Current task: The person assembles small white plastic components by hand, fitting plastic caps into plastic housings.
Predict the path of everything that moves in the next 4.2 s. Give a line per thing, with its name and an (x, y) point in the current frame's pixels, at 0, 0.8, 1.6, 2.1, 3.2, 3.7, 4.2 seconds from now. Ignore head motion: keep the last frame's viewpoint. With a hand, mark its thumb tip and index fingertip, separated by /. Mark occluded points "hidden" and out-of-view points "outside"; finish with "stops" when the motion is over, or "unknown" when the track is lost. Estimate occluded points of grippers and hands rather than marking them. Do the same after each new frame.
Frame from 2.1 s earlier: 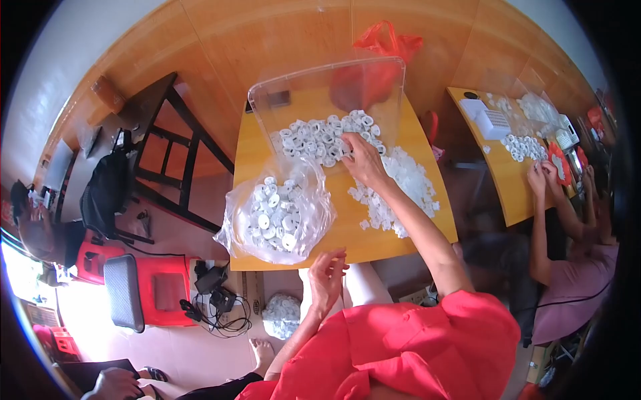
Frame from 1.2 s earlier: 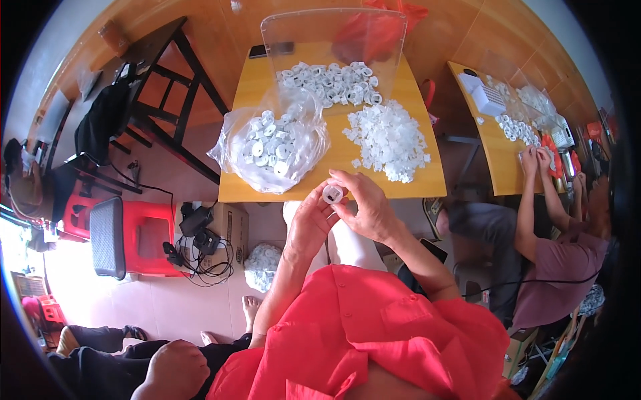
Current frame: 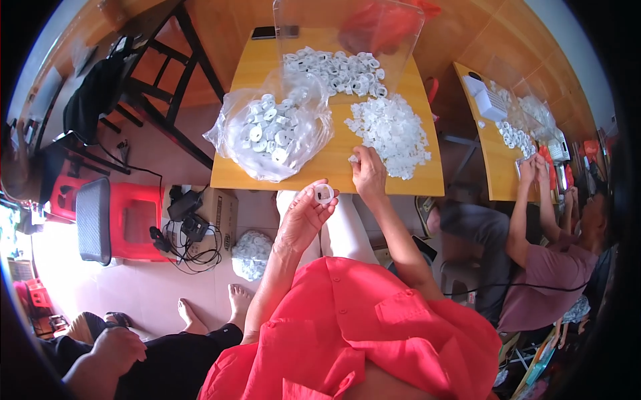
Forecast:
white round plastic housing: (324, 193) (332, 204) (332, 204) (332, 203) (333, 207) (339, 205) (339, 204)
small translucent plastic cap: (354, 159) (335, 205) hidden hidden hidden (342, 205) hidden
left hand: (306, 189)/(322, 181) (318, 195)/(329, 190) (320, 197)/(331, 192) (320, 193)/(330, 191) (320, 196)/(334, 197) (323, 197)/(339, 192) (325, 197)/(338, 195)
right hand: (357, 161)/(357, 153) (342, 202)/(334, 192) (336, 208)/(319, 193) (343, 201)/(334, 186) (339, 205)/(331, 194) (345, 201)/(342, 193) (345, 201)/(337, 194)

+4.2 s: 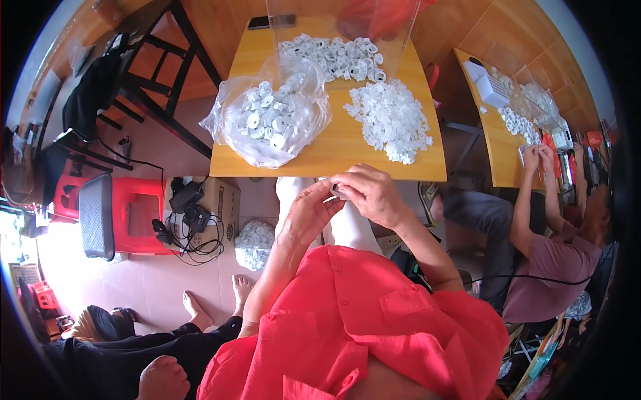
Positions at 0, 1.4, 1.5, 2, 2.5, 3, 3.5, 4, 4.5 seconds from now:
right hand: (343, 186)/(334, 179) (345, 182)/(340, 177) (344, 182)/(344, 180) (343, 189)/(336, 182) (346, 189)/(336, 181) (343, 186)/(338, 180) (350, 180)/(350, 176) stops

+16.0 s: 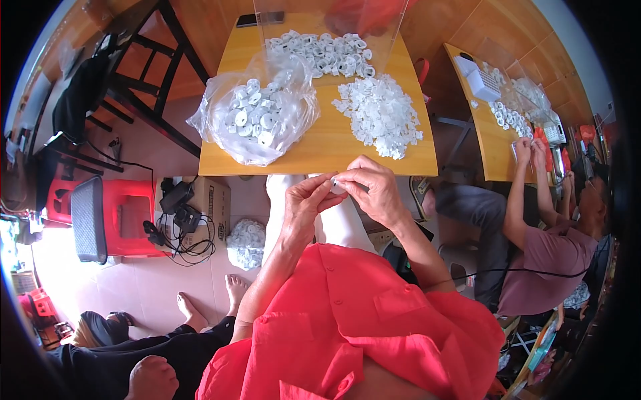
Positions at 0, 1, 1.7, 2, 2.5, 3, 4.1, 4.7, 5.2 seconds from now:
white round plastic housing: (338, 186) (335, 177) (326, 182) (328, 181) (330, 182) (323, 179) (324, 180) (328, 184) (333, 181)
left hand: (326, 182)/(334, 174) (328, 178)/(331, 173) (322, 183)/(323, 179) (322, 183)/(323, 179) (326, 185)/(329, 181) (323, 182)/(324, 175) (320, 180)/(320, 176) (317, 179)/(319, 176) (318, 178)/(327, 168)
right hand: (342, 182)/(341, 178) (339, 181)/(341, 173) (326, 186)/(332, 186) (329, 187)/(332, 182) (334, 185)/(337, 183) (334, 180)/(336, 177) (332, 181)/(333, 178) (338, 183)/(334, 177) (342, 182)/(344, 176)

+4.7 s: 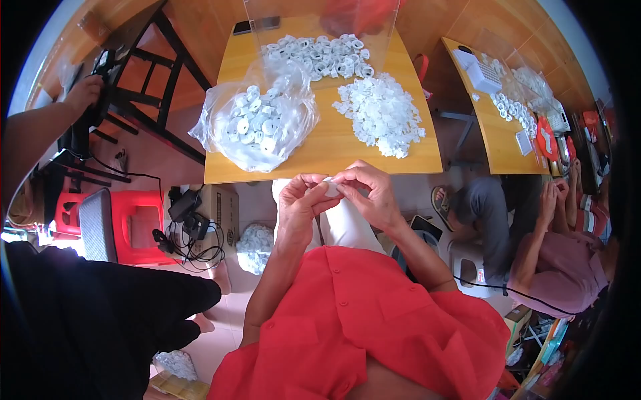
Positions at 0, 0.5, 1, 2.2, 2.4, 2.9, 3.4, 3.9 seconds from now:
white round plastic housing: (332, 187) (336, 184) (344, 186) (342, 184) (334, 186) (326, 182) (314, 181) hidden
left hand: (320, 183)/(323, 180) (321, 182)/(330, 172) (329, 189)/(336, 173) (335, 187)/(341, 176) (329, 185)/(331, 177) (323, 188)/(323, 179) (310, 185)/(311, 181) (254, 118)/(254, 101)
right hand: (342, 186)/(337, 180) (346, 184)/(347, 179) (351, 191)/(351, 179) (347, 193)/(345, 182) (339, 195)/(341, 177) (335, 185)/(338, 179) (321, 182)/(324, 176) (336, 154)/(338, 145)

